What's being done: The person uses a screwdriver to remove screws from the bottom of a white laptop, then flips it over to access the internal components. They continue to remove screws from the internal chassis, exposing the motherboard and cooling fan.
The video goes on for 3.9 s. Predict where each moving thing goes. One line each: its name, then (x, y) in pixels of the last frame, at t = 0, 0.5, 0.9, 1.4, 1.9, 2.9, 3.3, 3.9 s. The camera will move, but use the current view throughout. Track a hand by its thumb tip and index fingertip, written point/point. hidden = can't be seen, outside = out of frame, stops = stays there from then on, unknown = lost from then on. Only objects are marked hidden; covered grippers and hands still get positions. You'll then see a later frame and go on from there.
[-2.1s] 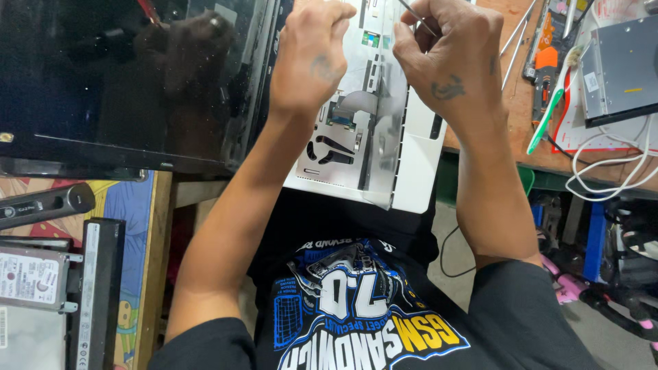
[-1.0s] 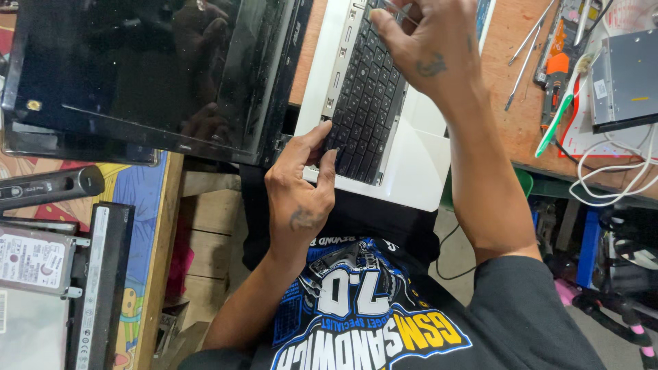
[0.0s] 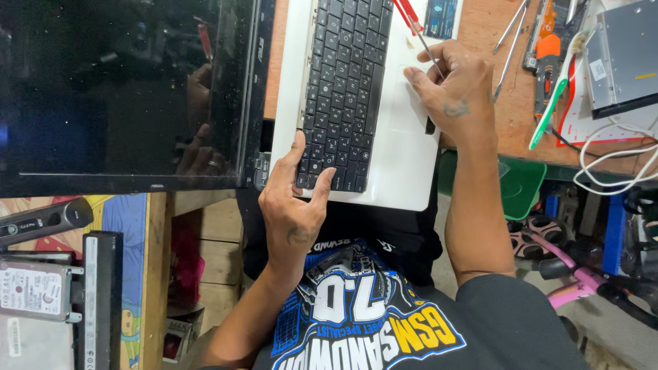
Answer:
black laptop keyboard: (343, 92) (343, 96) (341, 94) (340, 95) (339, 98) (338, 64) (336, 42) (339, 42)
red-handled screwdriver: (419, 36) (409, 45) (407, 42) (399, 49) (371, 77) (322, 87) (318, 62) (307, 14)
left hand: (330, 172)/(300, 135) (339, 186)/(298, 132) (330, 185)/(296, 132) (317, 163)/(294, 131) (300, 180)/(299, 145) (349, 168)/(321, 122) (347, 127)/(314, 90) (334, 99)/(311, 59)
right hand: (411, 71)/(424, 59) (391, 90)/(417, 65) (389, 90)/(416, 65) (376, 111)/(410, 62) (363, 134)/(380, 80) (334, 84)/(325, 73) (336, 68)/(326, 58) (316, 20)/(304, 3)

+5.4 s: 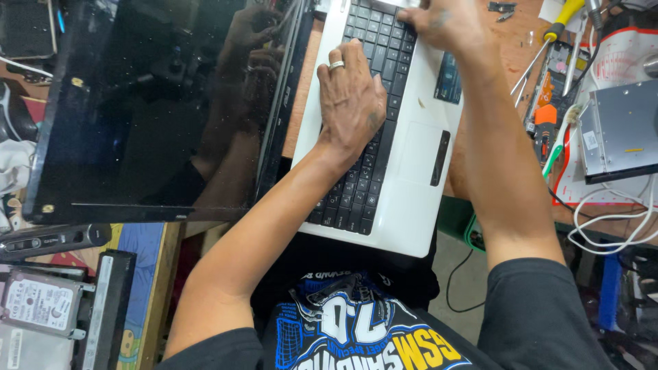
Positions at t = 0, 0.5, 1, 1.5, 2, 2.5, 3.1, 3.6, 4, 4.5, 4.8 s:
white and black ASUS laptop: (288, 118) (288, 118) (288, 118) (288, 118) (282, 125) (292, 114) (304, 120) (376, 127) (382, 140) (305, 125) (327, 88)
black laptop keyboard: (365, 115) (358, 116) (358, 116) (358, 116) (358, 116) (358, 116) (365, 118) (431, 123) (420, 137) hidden hidden
red-handled screwdriver: hidden hidden hidden hidden (459, 165) (470, 160) (504, 146) (651, 148) (613, 164) (316, 198) (263, 211)
left hand: (378, 77)/(354, 47) (393, 63)/(393, 25) (395, 139)/(384, 91) (55, 297)/(41, 246) outside/(39, 133) (77, 128)/(21, 159) (142, 183)/(111, 192) (214, 216)/(224, 164) (254, 228)/(246, 178) (208, 210)/(251, 174) (224, 185)/(259, 169)
right hand: (398, 10)/(418, 13) (406, 19)/(421, 30) (403, 22)/(422, 24) (412, 8)/(430, 5) (445, 175)/(444, 180) (435, 188)/(439, 161) (456, 182)/(464, 147) (596, 184)/(583, 145) (542, 218)/(538, 142) (285, 272)/(323, 157) (249, 252)/(265, 171)

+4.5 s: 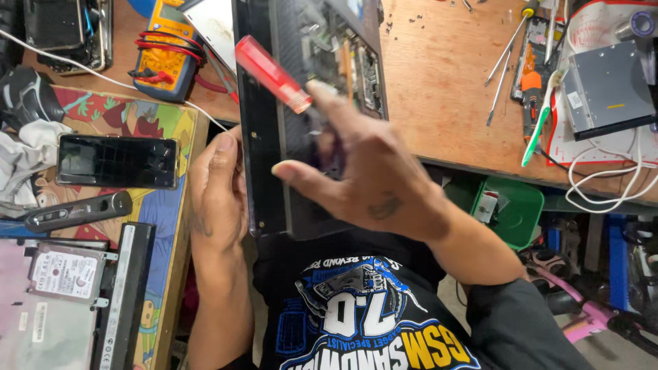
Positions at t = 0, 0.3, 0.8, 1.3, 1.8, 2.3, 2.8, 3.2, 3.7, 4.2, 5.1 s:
white and black ASUS laptop: (308, 108) (328, 80) (327, 102) (317, 114) (394, 150) (396, 157) (371, 145) (373, 140) (353, 144) (333, 151) (364, 121)
red-handled screwdriver: (311, 111) (269, 147) (464, 165) (456, 191) (471, 159) (485, 129) (498, 101) (519, 104) (498, 131) (628, 128) (614, 48)
left hand: (223, 139)/(259, 123) (236, 144)/(268, 137) (293, 144)/(290, 140) (300, 179)/(287, 149) (284, 165)/(299, 164) (306, 180)/(311, 173) (301, 188)/(302, 176) (311, 182)/(311, 171) (321, 202)/(326, 207) (344, 232)/(352, 242) (377, 206)/(387, 207)
right hand: (285, 176)/(316, 80) (257, 184)/(271, 112) (446, 172)/(443, 171) (439, 211)/(439, 179) (525, 185)/(515, 175) (523, 154)/(512, 142) (490, 122)/(486, 115) (509, 123)/(506, 120) (485, 153)/(490, 146) (585, 132)/(570, 136) (575, 46)/(579, 53)

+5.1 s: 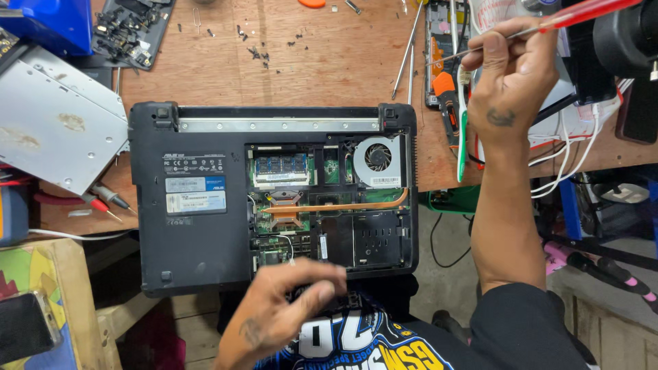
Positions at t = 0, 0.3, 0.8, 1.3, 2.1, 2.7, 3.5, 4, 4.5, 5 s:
red-handled screwdriver: (535, 30) (526, 30) (533, 32) (547, 80) (535, 135) (547, 150) (585, 155) (577, 154) (575, 156) (572, 155)
yellow-handled screwdriver: (415, 23) (415, 23) (415, 23) (415, 23) (415, 23) (415, 23) (420, 15) (392, 27) stops
left hand: (330, 289)/(343, 274) (345, 219)/(349, 202) (344, 186)/(343, 171) (396, 114)/(401, 86) (372, 173)/(381, 165) (412, 161)/(414, 144) (409, 83)/(408, 57) (373, 59)/(362, 45) (365, 60)/(364, 48) (352, 55)/(354, 55)
right hand: (492, 35)/(497, 39) (487, 31)/(493, 37) (491, 40)/(495, 43) (498, 77)/(511, 77) (479, 147)/(491, 131) (494, 150)/(507, 144) (533, 146)/(548, 140) (528, 145)/(542, 139) (525, 147)/(540, 143) (516, 149)/(534, 141)

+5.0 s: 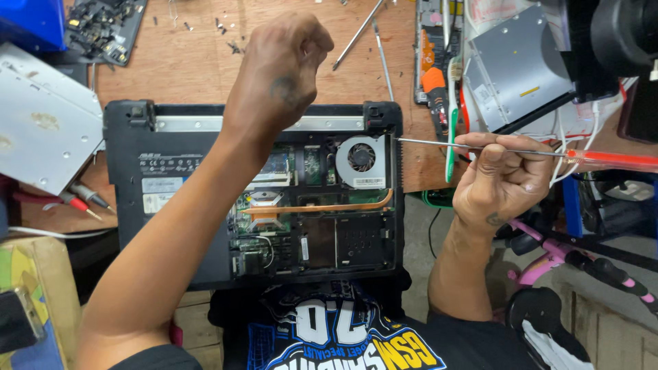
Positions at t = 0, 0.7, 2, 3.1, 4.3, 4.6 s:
red-handled screwdriver: (545, 153) (500, 160) (489, 168) (500, 137) (466, 98) (462, 98)
left hand: (319, 47)/(321, 47) (342, 182)/(339, 160) (351, 191)/(347, 185) (356, 131)/(354, 128) (323, 97)/(317, 96) (320, 102)/(317, 98)
right hand: (490, 147)/(508, 138) (454, 162)/(465, 153) (439, 171)/(453, 154) (440, 133)/(453, 119) (413, 98)/(429, 85) (403, 99)/(425, 85)

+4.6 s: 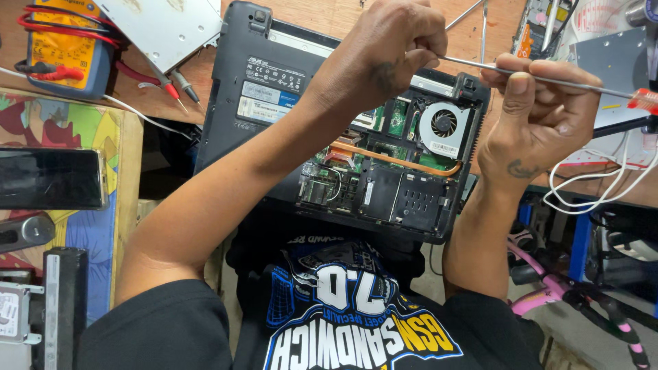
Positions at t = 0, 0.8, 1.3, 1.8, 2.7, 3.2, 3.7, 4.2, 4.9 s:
red-handled screwdriver: (581, 87) (591, 113) (619, 134) (599, 105) (480, 77) (511, 175) (566, 187) (551, 184) (567, 184)
left hand: (429, 58)/(429, 53) (419, 97)/(420, 93) (458, 108)/(441, 110) (418, 91)/(422, 81) (345, 109)/(342, 105) (372, 146)/(373, 142) (437, 118)/(439, 116) (477, 45)/(483, 47) outside
right hand: (520, 73)/(543, 68) (501, 102)/(524, 90) (522, 115)/(545, 112) (496, 90)/(520, 81) (401, 93)/(415, 89) (452, 163)/(470, 156) (526, 165)/(542, 163) (518, 164)/(528, 163) (543, 170)/(540, 161)

